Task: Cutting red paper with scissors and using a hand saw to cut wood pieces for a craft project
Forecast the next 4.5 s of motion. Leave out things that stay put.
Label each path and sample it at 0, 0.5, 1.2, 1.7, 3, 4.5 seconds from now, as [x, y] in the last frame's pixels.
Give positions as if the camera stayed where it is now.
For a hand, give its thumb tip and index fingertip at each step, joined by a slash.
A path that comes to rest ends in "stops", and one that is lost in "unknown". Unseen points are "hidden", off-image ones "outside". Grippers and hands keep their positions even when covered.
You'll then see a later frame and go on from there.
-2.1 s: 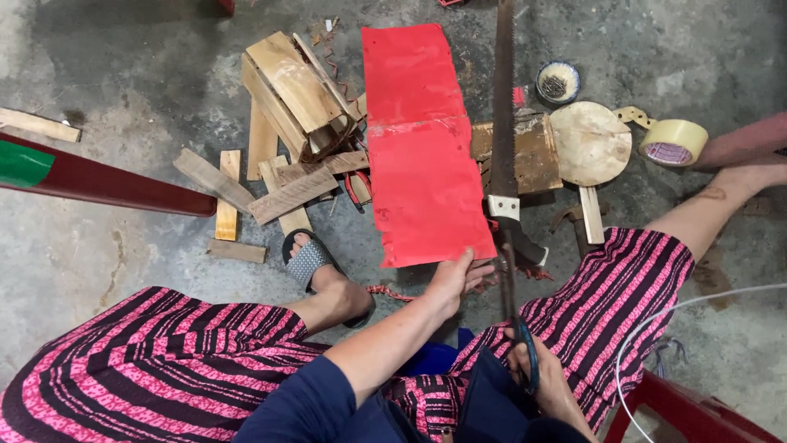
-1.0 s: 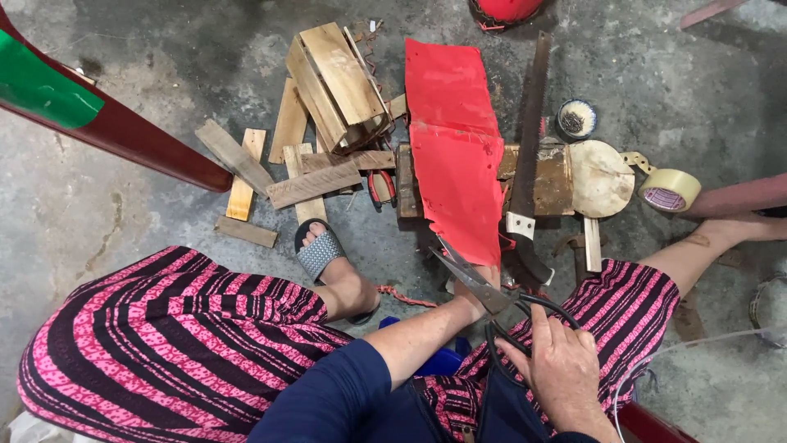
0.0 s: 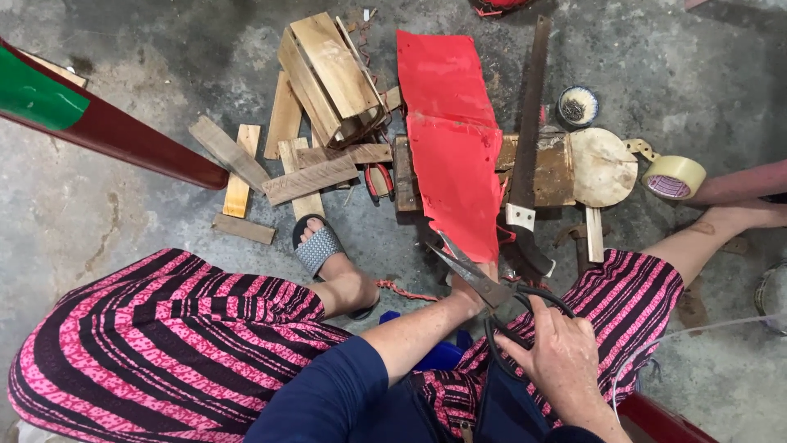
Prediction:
long red paper sheet: [451, 141] [447, 142] [457, 158] stops
large metal scissors: [494, 294] [499, 299] [522, 307] [534, 311] [546, 316] [542, 315]
left hand: [471, 275]/[471, 280] [472, 276]/[469, 280] [494, 239]/[483, 213] [508, 262]/[503, 262] [551, 257]/[551, 249] [559, 269]/[558, 261]
right hand: [498, 335]/[534, 295] [489, 353]/[524, 300] [507, 342]/[553, 308] [509, 337]/[559, 311] [583, 375]/[506, 323] [569, 368]/[500, 325]

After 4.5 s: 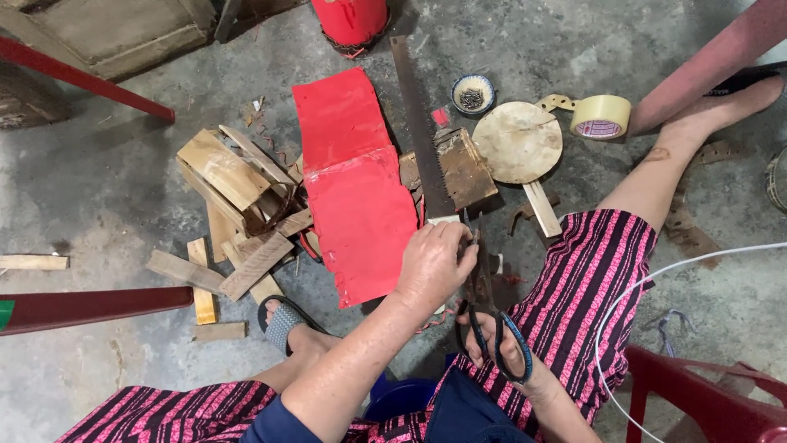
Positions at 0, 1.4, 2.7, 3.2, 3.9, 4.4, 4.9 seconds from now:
long red paper sheet: [354, 182] [354, 182] [354, 182] [346, 177] [347, 174] stops
large metal scissors: [482, 295] [480, 299] [487, 318] [473, 317] [459, 305] stops
left hand: [470, 248]/[464, 242] [410, 223]/[408, 222] [430, 279]/[441, 284] [419, 264]/[439, 266] [419, 266]/[440, 266] [421, 268]/[439, 268] [421, 258]/[437, 262]
right hand: [511, 340]/[457, 317] [511, 345]/[460, 320] [511, 338]/[486, 356] [492, 333]/[478, 356] [471, 319]/[456, 338] [466, 322]/[459, 337] [462, 327]/[462, 342]

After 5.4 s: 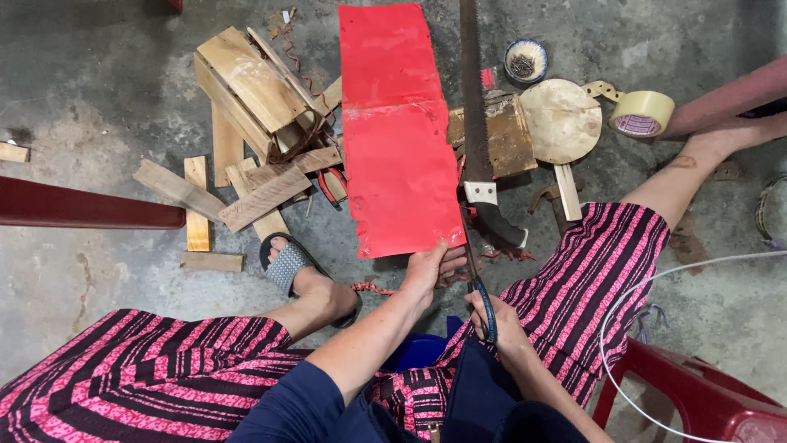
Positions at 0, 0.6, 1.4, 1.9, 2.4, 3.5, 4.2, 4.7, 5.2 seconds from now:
long red paper sheet: [397, 128] [404, 133] [403, 133] [406, 138] [405, 137] [409, 146] [412, 151] stops
large metal scissors: [475, 277] [475, 271] [475, 266] [475, 256] [473, 253] [474, 244] [477, 235] stops
left hand: [443, 242]/[455, 250] [449, 250]/[462, 257] [452, 249]/[460, 259] [452, 256]/[456, 267] [455, 254]/[456, 268] [451, 270]/[456, 276] [456, 276]/[455, 289] [456, 281]/[457, 288] [453, 284]/[453, 288]
right hand: [474, 295]/[463, 302] [476, 287]/[462, 295] [473, 279]/[469, 292] [473, 261]/[465, 281] [468, 265]/[469, 283] [468, 254]/[471, 278] [473, 241]/[475, 267] [470, 239]/[471, 265] [473, 252]/[477, 255]

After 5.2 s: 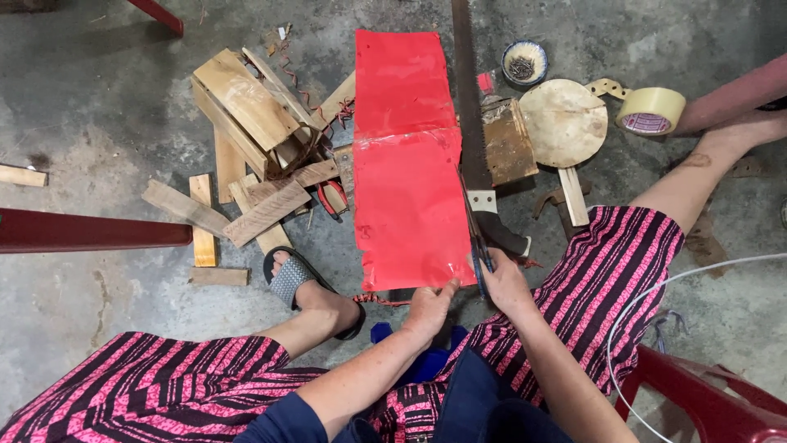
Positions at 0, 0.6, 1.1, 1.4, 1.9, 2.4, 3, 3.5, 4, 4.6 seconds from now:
long red paper sheet: [408, 158] [404, 171] [399, 171] [394, 173] [379, 192] [381, 189] [381, 184] stops
large metal scissors: [473, 234] [471, 234] [463, 247] [452, 249] [460, 240] [470, 241] [464, 241] [459, 235] stops
left hand: [455, 288]/[455, 292] [482, 345]/[485, 357] [362, 199]/[359, 196] [378, 185]/[356, 188] [348, 216]/[343, 218] [354, 218]/[351, 220] [355, 216]/[353, 217] [356, 217]/[355, 216] [363, 219]/[361, 219] [364, 219]/[361, 221]
right hand: [473, 255]/[479, 257] [472, 264]/[489, 262] [466, 260]/[466, 261] [457, 271]/[457, 268] [464, 262]/[460, 259] [473, 257]/[472, 259] [462, 269]/[470, 264] [458, 277]/[481, 255] [459, 263]/[479, 250] [459, 259]/[469, 251]

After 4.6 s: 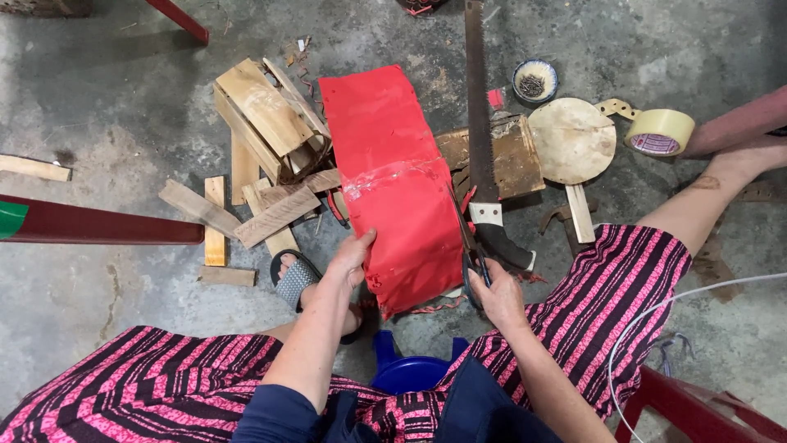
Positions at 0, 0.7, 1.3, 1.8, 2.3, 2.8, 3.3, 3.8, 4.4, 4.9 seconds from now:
long red paper sheet: [395, 190] [395, 188] [396, 187] [401, 184] [403, 187] [403, 188] [407, 189] [408, 193] [413, 200] [410, 201]
large metal scissors: [469, 244] [470, 244] [471, 249] [475, 242] [474, 240] [475, 241] [479, 234] stops
left hand: [374, 228]/[371, 230] [376, 228]/[374, 228] [374, 229]/[374, 229] [377, 226]/[378, 227] [379, 225]/[380, 224] [380, 227]/[381, 226] [385, 233]/[384, 232] [384, 238]/[381, 238] [389, 245]/[387, 245] [390, 251]/[387, 251]
right hand: [467, 272]/[477, 265] [466, 274]/[478, 265] [475, 269]/[472, 269] [468, 261]/[468, 263] [468, 261]/[471, 260] [470, 262]/[473, 262] [478, 254]/[475, 258] [480, 251]/[479, 258] stops

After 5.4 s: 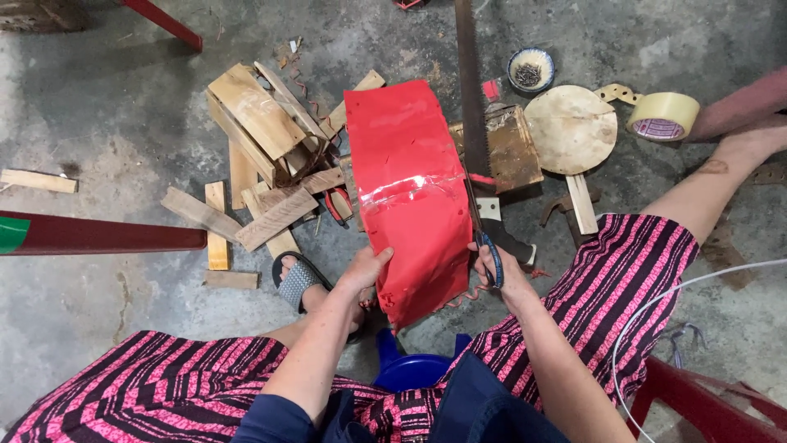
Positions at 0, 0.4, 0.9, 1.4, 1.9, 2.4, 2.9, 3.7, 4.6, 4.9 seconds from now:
long red paper sheet: [409, 198] [406, 197] [406, 198] [406, 197] [408, 197] [410, 201] [411, 200] [409, 207] [392, 204] [394, 201]
left hand: [389, 247]/[387, 248] [388, 240]/[389, 238] [385, 247]/[384, 244] [386, 252]/[386, 252] [389, 252]/[388, 254] [389, 253]/[388, 257] [390, 247]/[382, 245] [378, 231]/[377, 226] [359, 223]/[358, 219] [361, 225]/[359, 219]
right hand: [482, 240]/[471, 250] [482, 244]/[475, 257] [483, 246]/[471, 260] [477, 243]/[472, 255] [476, 248]/[477, 256] [480, 242]/[471, 253] [478, 251]/[480, 257] [478, 256]/[478, 264] [494, 261]/[469, 270] [497, 259]/[469, 270]

